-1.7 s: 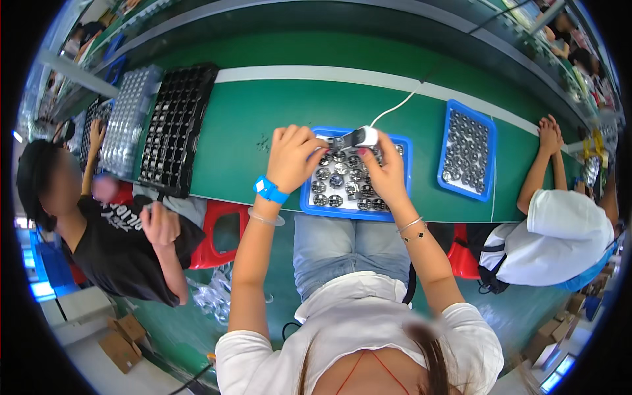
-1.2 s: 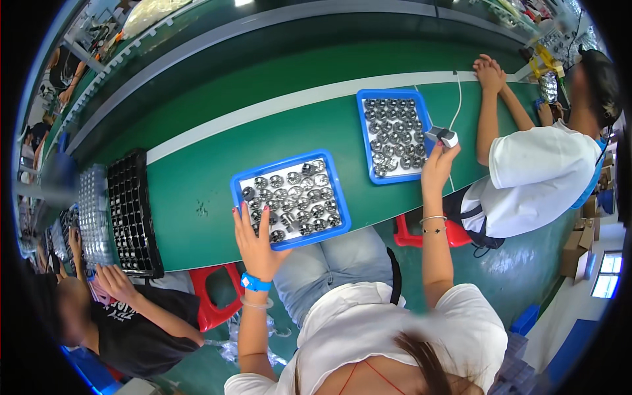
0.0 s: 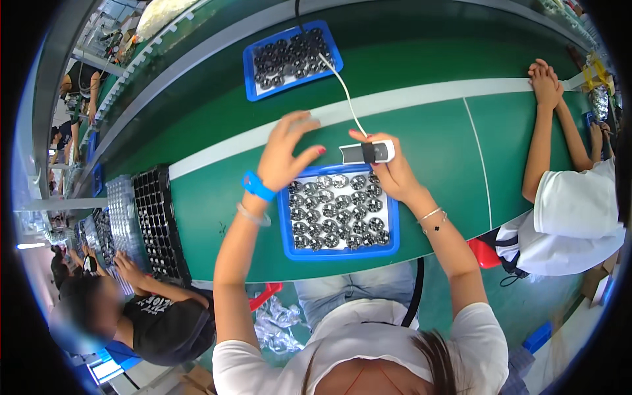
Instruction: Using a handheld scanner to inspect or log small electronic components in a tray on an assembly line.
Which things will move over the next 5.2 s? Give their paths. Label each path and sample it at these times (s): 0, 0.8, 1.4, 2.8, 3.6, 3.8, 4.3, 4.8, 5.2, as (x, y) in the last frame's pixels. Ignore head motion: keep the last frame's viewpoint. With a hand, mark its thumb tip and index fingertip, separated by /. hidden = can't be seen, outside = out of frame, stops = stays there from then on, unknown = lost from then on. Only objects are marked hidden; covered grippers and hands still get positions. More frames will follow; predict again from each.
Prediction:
white corded handheld scanner: (369, 152) (390, 181) (400, 194) (406, 217) (405, 226) (406, 232) (398, 243) (379, 256) (407, 243)
left hand: (318, 150)/(316, 124) (369, 194)/(368, 191) (363, 209)/(362, 203) (355, 232)/(354, 227) (353, 247)/(351, 243) (351, 247)/(348, 245) (349, 259)/(354, 253) (355, 267)/(355, 264) (353, 264)/(353, 257)
right hand: (373, 159)/(370, 141) (394, 190)/(394, 168) (400, 204)/(401, 183) (405, 229)/(409, 206) (402, 239)/(407, 216) (404, 244)/(410, 220) (398, 255)/(401, 232) (379, 263)/(380, 246) (406, 255)/(409, 230)

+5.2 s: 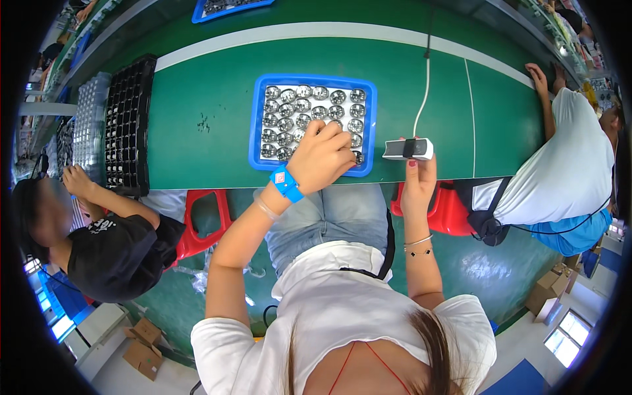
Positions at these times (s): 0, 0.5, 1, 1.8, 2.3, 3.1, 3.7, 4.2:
white corded handheld scanner: (410, 149) (381, 158) (384, 155) (378, 153) (376, 151) (366, 144) (371, 124) (393, 110)
left hand: (350, 167)/(353, 157) (338, 163)/(342, 155) (343, 160)/(342, 156) (333, 158)/(342, 150) (335, 166)/(339, 159) (338, 152)/(341, 146) (340, 132)/(339, 126) (341, 132)/(336, 128)
right hand: (409, 160)/(413, 139) (379, 167)/(384, 147) (379, 165)/(383, 146) (376, 164)/(379, 142) (377, 161)/(379, 139) (366, 154)/(372, 130) (371, 137)/(374, 114) (384, 123)/(395, 101)

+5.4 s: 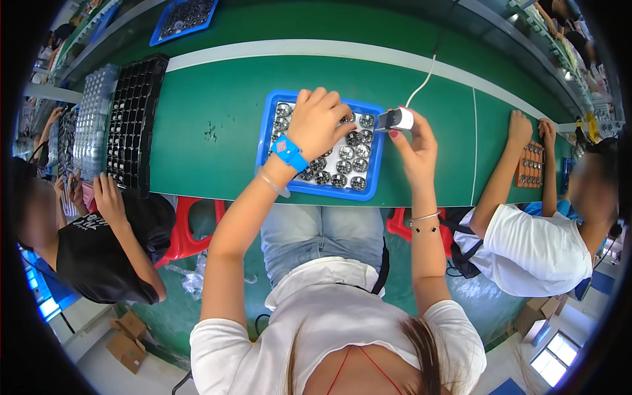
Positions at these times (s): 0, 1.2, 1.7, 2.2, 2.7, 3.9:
white corded handheld scanner: (396, 119) (363, 114) (374, 129) (376, 129) (367, 154) (371, 165)
left hand: (350, 128)/(345, 122) (342, 123)/(337, 121) (332, 137)/(331, 130) (332, 140)/(329, 134) (330, 158)/(327, 144) (322, 167)/(319, 160)
right hand: (390, 132)/(399, 110) (361, 130)/(365, 105) (369, 143)/(377, 118) (372, 142)/(380, 120) (365, 166)/(371, 144) (366, 177)/(373, 154)

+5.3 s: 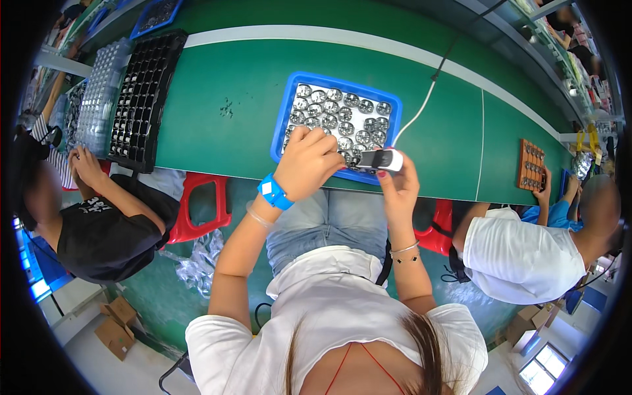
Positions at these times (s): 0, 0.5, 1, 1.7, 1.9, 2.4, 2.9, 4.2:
white corded handheld scanner: (382, 160) (360, 160) (354, 161) (383, 147) (378, 142) (357, 148) (371, 126) (391, 104)
left hand: (340, 169)/(340, 162) (323, 164)/(324, 156) (328, 166)/(328, 159) (323, 164)/(324, 158) (321, 153)/(319, 148) (333, 153)/(331, 147) (329, 132)/(329, 127) (335, 118)/(332, 115)
right hand: (376, 171)/(386, 149) (358, 171)/(362, 149) (354, 173)/(356, 150) (378, 158)/(387, 136) (373, 154)/(382, 132) (358, 159)/(362, 135) (367, 141)/(373, 119) (385, 117)/(394, 97)

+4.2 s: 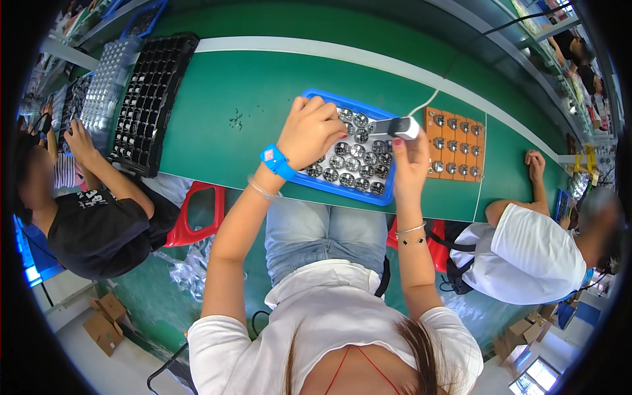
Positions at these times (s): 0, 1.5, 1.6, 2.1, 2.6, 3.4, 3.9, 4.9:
white corded handheld scanner: (397, 127) (364, 120) (366, 121) (382, 130) (373, 131) (354, 149) (372, 156) (351, 175)
left hand: (344, 138)/(341, 135) (340, 127)/(339, 122) (341, 128)/(341, 123) (331, 134)/(330, 126) (336, 139)/(337, 134) (335, 158)/(336, 151) (323, 159)/(320, 151) (320, 182)/(318, 175)
right hand: (391, 140)/(400, 121) (366, 131)/(369, 110) (366, 133)/(369, 112) (381, 141)/(389, 120) (370, 143)/(377, 123) (355, 161)/(357, 139) (371, 166)/(377, 145) (351, 185)/(353, 164)

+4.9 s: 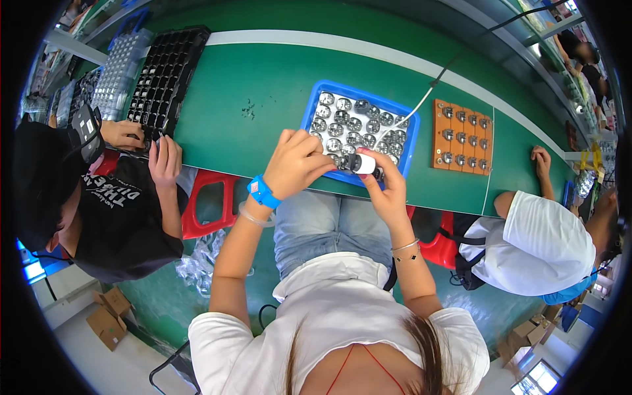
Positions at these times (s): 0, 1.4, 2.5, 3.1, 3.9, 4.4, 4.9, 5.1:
white corded handheld scanner: (361, 164) (361, 136) (344, 126) (362, 110) (364, 97) (378, 97) (502, 156) (498, 153)
blue tray of metal components: (360, 136) (360, 136) (360, 136) (360, 136) (360, 136) (360, 136) (360, 136) (367, 107)
left hand: (331, 170)/(330, 163) (315, 148)/(312, 142) (323, 135)/(324, 130) (322, 121)/(320, 115) (328, 106)/(326, 99) (328, 108)/(328, 103) (330, 176)/(335, 127) (336, 146)/(340, 95)
right hand: (362, 174)/(364, 153) (358, 150)/(363, 126) (349, 138)/(349, 117) (362, 122)/(366, 102) (366, 109)/(369, 89) (379, 108)/(384, 89) (497, 161)/(507, 161) (495, 158)/(503, 157)

